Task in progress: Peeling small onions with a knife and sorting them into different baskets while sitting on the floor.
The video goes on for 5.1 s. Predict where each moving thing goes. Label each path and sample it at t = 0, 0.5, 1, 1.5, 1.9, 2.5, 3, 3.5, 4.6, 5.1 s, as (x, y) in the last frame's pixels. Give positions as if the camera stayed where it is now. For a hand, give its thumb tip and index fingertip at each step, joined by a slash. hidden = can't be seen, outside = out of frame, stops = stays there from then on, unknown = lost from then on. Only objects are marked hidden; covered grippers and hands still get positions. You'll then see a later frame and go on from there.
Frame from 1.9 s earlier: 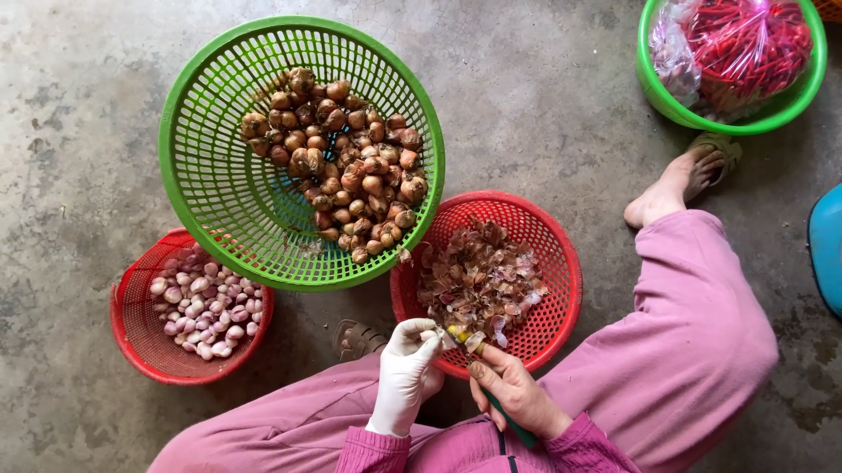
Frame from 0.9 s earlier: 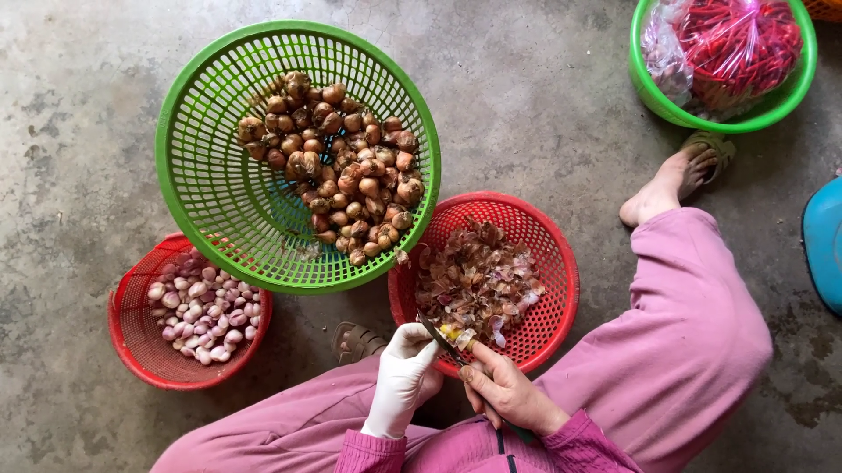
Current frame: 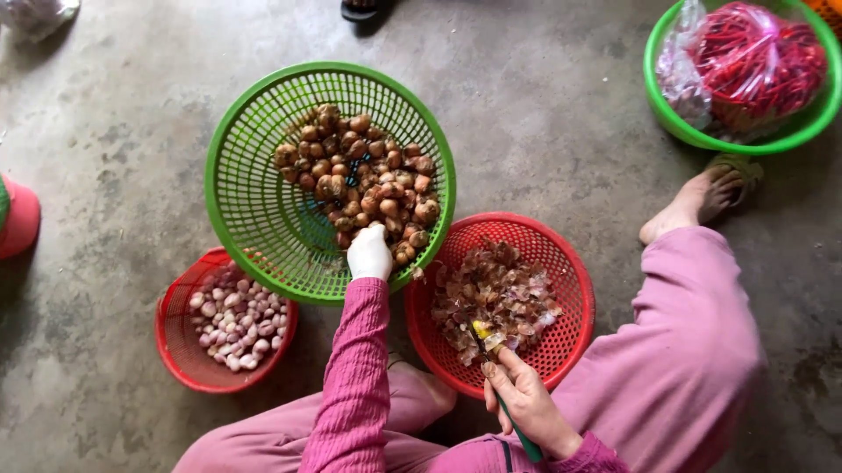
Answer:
green-handled knife: (504, 394) (501, 399) (482, 384) (485, 379) (488, 381) (500, 388) (490, 391) (496, 382) (500, 390) (497, 392)
small brown-skinned onion: (374, 229) (444, 333) (441, 346) (451, 349) (454, 350) (456, 347) (458, 341) (461, 348) (457, 351) (455, 354)
left hand: (381, 237)/(383, 236) (439, 344)/(443, 320) (446, 355)/(440, 331) (457, 365)/(445, 337) (466, 365)/(450, 337) (462, 354)/(453, 331) (454, 355)/(452, 329) (457, 357)/(457, 339) (458, 357)/(456, 334) (456, 363)/(450, 345)
right hand: (490, 369)/(476, 353) (489, 377)/(466, 340) (476, 384)/(459, 352) (480, 377)/(461, 359) (482, 376)/(462, 358) (493, 363)/(473, 345) (487, 381)/(466, 357) (490, 372)/(470, 356) (494, 372)/(471, 363) (488, 374)/(466, 356)

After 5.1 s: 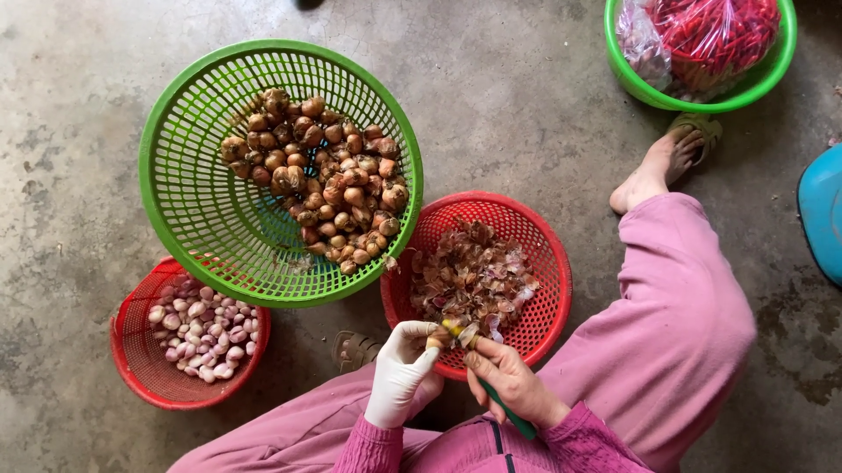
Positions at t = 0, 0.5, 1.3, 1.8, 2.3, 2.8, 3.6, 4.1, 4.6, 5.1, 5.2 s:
green-handled knife: (482, 376) (498, 363) (469, 367) (469, 367) (479, 366) (469, 366) (476, 375) (491, 369) (478, 371) stops
small brown-skinned onion: (435, 342) (418, 321) (435, 344) (431, 333) (434, 328) (432, 334) (440, 330) (436, 326) (440, 338) stops
left hand: (437, 351)/(430, 333) (397, 324)/(403, 311) (445, 355)/(431, 335) (437, 344)/(422, 328) (427, 339)/(425, 319) (438, 340)/(429, 332) (437, 342)/(437, 317) (429, 338)/(433, 312) (427, 336)/(438, 322) (442, 348)/(438, 320) (438, 347)/(438, 321)
right hand: (470, 358)/(447, 343) (488, 339)/(480, 337) (460, 362)/(451, 326) (464, 365)/(450, 335) (473, 352)/(454, 328) (466, 367)/(453, 333) (469, 361)/(453, 323) (481, 342)/(464, 320) (469, 355)/(450, 336) (466, 365)/(448, 334) (467, 365)/(448, 336)

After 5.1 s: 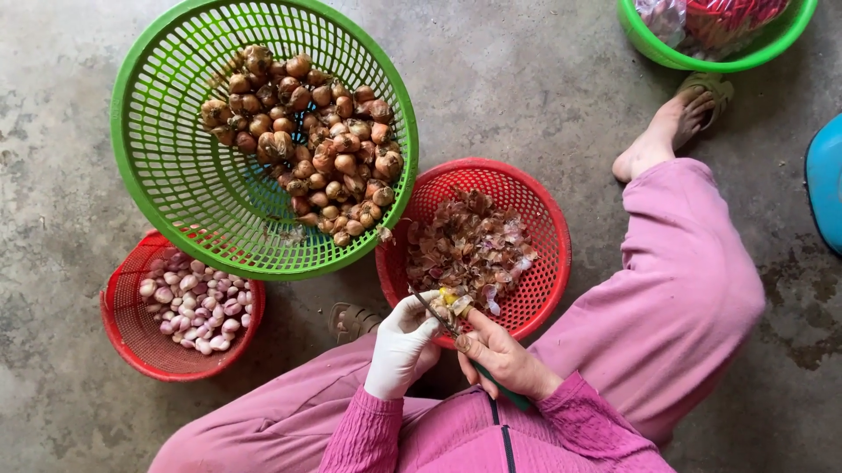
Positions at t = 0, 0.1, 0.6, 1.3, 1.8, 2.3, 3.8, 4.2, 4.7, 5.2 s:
left hand: (437, 325)/(433, 296) (433, 323)/(433, 297) (433, 325)/(431, 308) (433, 322)/(431, 307) (434, 325)/(433, 301) (436, 330)/(427, 306) (437, 325)/(432, 312) (444, 324)/(440, 308) (427, 317)/(422, 297) (432, 321)/(423, 304)
right hand: (462, 341)/(443, 310) (462, 341)/(443, 312) (469, 337)/(449, 315) (457, 348)/(460, 353) (470, 331)/(451, 315) (464, 345)/(444, 324) (466, 337)/(442, 315) (466, 334)/(442, 309) (467, 337)/(447, 315) (467, 334)/(443, 317)

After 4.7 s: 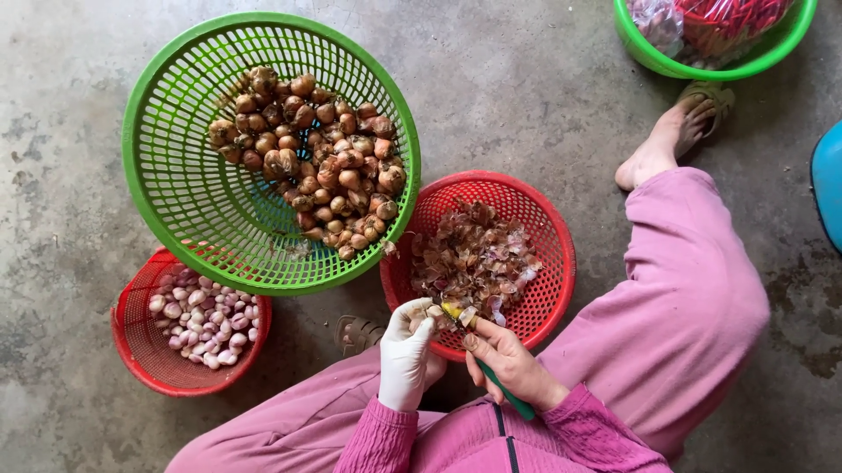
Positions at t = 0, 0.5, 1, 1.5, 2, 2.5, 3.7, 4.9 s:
small brown-skinned onion: (434, 314) (433, 321) (428, 317) (415, 326) (421, 335) (422, 324) stops
left hand: (430, 322)/(425, 302) (435, 326)/(426, 309) (431, 322)/(425, 304) (432, 330)/(420, 315) (439, 332)/(427, 323) (431, 327)/(426, 315) stops
right hand: (469, 341)/(449, 320) (469, 339)/(446, 322) (461, 359)/(438, 351) (463, 358)/(450, 351) (464, 347)/(456, 350) (462, 350)/(451, 352) (465, 349)/(445, 320) (469, 351)/(445, 325)

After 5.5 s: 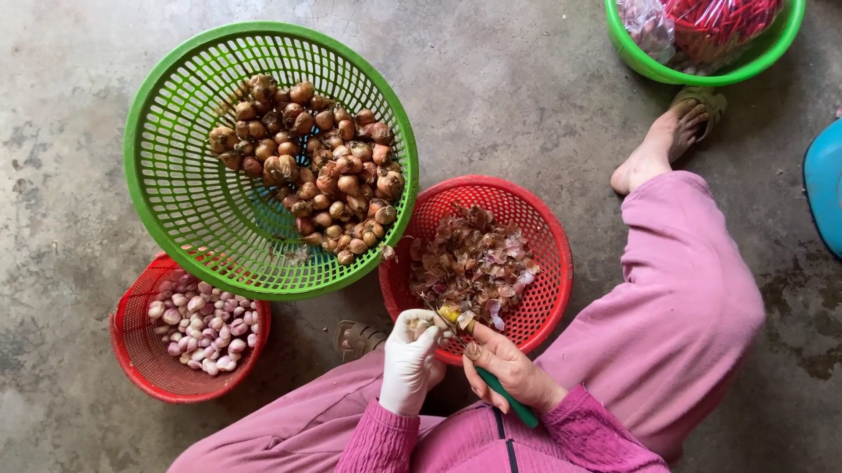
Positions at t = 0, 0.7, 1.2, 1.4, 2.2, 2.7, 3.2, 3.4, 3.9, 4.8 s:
green-handled knife: (475, 364) (473, 362) (482, 358) (482, 358) (487, 349) (472, 361) (470, 363) (471, 363) (482, 361) (483, 361)
right hand: (471, 347)/(446, 322) (466, 351)/(444, 332) (473, 336)/(457, 321) (470, 336)/(454, 313) (478, 331)/(465, 312) (467, 350)/(446, 334) (468, 354)/(446, 326) (467, 355)/(446, 324) (473, 338)/(456, 314) (472, 338)/(457, 314)

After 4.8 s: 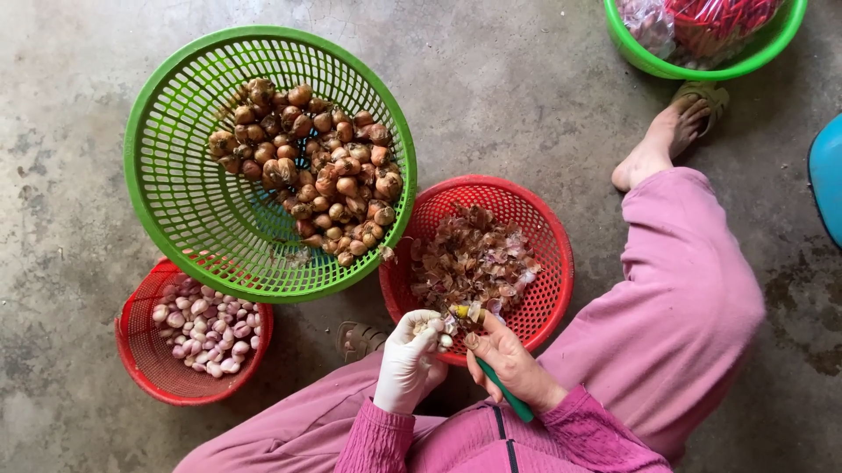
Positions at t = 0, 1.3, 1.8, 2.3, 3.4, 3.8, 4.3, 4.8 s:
green-handled knife: (482, 360) (487, 357) (499, 343) (454, 340) (451, 343) (461, 341) (461, 345) (454, 347)
small brown-skinned onion: (435, 327) (421, 322) (362, 312) (412, 312) (412, 315) (429, 320) (421, 313) (417, 318)
left hand: (433, 329)/(433, 314) (413, 325)/(415, 314) (361, 314)/(359, 294) (405, 316)/(404, 288) (411, 320)/(409, 310) (430, 330)/(427, 315) (415, 323)/(413, 307) (413, 325)/(408, 313)
right hand: (470, 338)/(455, 314) (476, 334)/(461, 328) (488, 324)/(473, 316) (447, 338)/(433, 325) (445, 345)/(431, 318) (454, 330)/(449, 298) (450, 328)/(430, 309) (446, 339)/(428, 316)

